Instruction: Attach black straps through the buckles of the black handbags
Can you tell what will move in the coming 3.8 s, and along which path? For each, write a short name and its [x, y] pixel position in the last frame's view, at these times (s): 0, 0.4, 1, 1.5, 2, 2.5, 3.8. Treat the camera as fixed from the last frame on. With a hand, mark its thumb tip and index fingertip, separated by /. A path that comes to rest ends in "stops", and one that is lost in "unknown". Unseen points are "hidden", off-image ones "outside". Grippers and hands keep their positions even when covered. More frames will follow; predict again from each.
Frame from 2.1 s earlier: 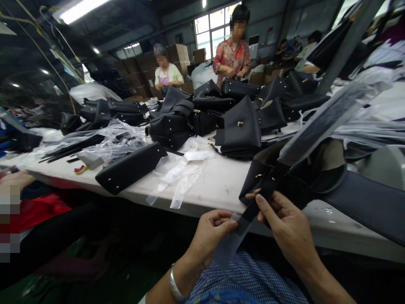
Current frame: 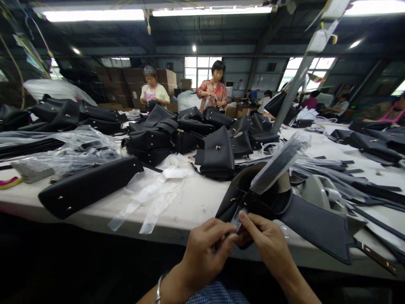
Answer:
black handbag: [261, 201] [257, 200] [253, 206] [250, 206] [253, 205] [258, 201] [259, 201]
black strap in plastic sleeve: [277, 165] [269, 165] [267, 167] [265, 166] [268, 169] [271, 169] [280, 171]
left hand: [231, 231]/[238, 228] [238, 225]/[241, 241] [239, 228]/[236, 237] [238, 227]/[233, 234] [236, 227]/[235, 233] [236, 231]/[236, 229] [235, 229]/[238, 251]

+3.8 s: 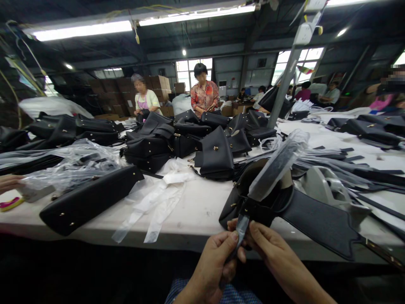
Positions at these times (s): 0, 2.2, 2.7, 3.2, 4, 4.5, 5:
black handbag: [261, 198] [328, 51] [314, 122] stops
black strap in plastic sleeve: [277, 167] [373, 5] hidden hidden hidden hidden hidden
black handbag: [215, 155] [215, 155] [216, 153] [220, 152] [251, 205] [248, 191] [253, 185]
right hand: [249, 221]/[231, 226] [333, 67]/[336, 77] [266, 202]/[261, 205] [266, 204]/[262, 204] [295, 193]/[281, 193] [275, 169]/[272, 171] unknown

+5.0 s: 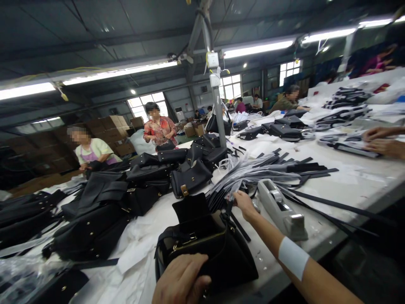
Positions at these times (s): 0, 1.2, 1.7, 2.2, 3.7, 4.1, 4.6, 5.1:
black handbag: [206, 252] [200, 229] stops
black strap in plastic sleeve: hidden [242, 237] [246, 270] [249, 283] outside outside outside outside
left hand: [208, 279]/[207, 259] [216, 258]/[217, 265] unknown

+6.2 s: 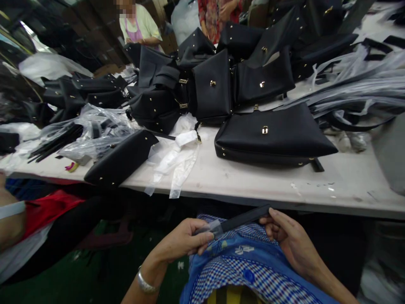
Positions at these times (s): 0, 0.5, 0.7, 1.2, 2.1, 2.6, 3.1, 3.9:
black strap in plastic sleeve: [223, 226] [225, 218] [230, 219] [242, 237] [258, 241] [255, 240] [256, 232] [229, 190]
left hand: [214, 234]/[206, 248] [210, 228]/[219, 220] [212, 226]/[222, 216] [232, 235]/[234, 236] [253, 238]/[250, 245] [251, 238]/[249, 243] [248, 232]/[248, 237] [225, 192]/[227, 193]
right hand: [270, 210]/[263, 218] [267, 216]/[262, 214] [271, 221]/[269, 217] [292, 229]/[282, 222] [301, 230]/[290, 216] unknown

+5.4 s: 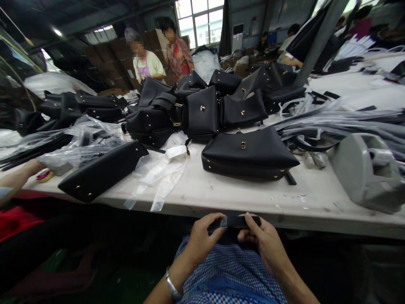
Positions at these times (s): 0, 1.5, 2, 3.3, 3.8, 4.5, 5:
black handbag: [247, 154] [247, 146] [250, 166] [257, 178] [259, 176] [267, 185] [264, 184]
black strap in plastic sleeve: [228, 221] [221, 189] [222, 189] [242, 221] [262, 175] [269, 187] [275, 196]
left hand: [223, 228]/[226, 218] [219, 195]/[219, 191] [217, 192]/[218, 188] [232, 212]/[240, 222] [256, 175]/[265, 178] [294, 193]/[275, 250] [285, 174]/[292, 234]
right hand: [245, 213]/[237, 218] [272, 150]/[275, 141] [277, 179]/[296, 165] [303, 175]/[309, 147] [295, 171]/[284, 164] [325, 197]/[311, 183] [324, 186]/[306, 188]

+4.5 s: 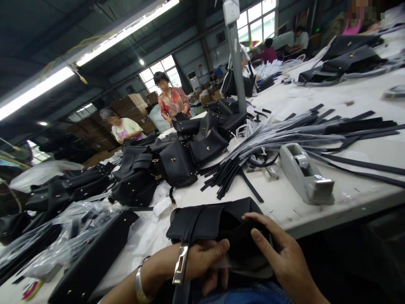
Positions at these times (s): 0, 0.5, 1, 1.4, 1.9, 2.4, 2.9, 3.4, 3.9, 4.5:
black handbag: [218, 232] [216, 233] [214, 230] [214, 230] [215, 230] [217, 228] [220, 230] [227, 234] [223, 232] [221, 231]
black strap in plastic sleeve: [218, 234] [222, 243] [231, 228] [230, 231] [234, 230] [240, 224] [236, 225] [223, 224] [224, 224] [224, 227]
left hand: [227, 240]/[228, 297] [219, 225]/[238, 275] [209, 232]/[228, 217] [220, 231]/[227, 223] [226, 228]/[226, 237] [240, 225]/[237, 230] [237, 226]/[231, 230] [233, 219]/[226, 226] [234, 226]/[227, 230] [233, 228]/[228, 233]
right hand: [252, 230]/[246, 218] [250, 221]/[248, 220] [249, 228]/[245, 220] [250, 228]/[246, 217] [250, 226]/[243, 213] [254, 231]/[245, 215] [252, 235]/[242, 223] [240, 233]/[245, 224] [239, 233]/[241, 224] [239, 233]/[237, 222]

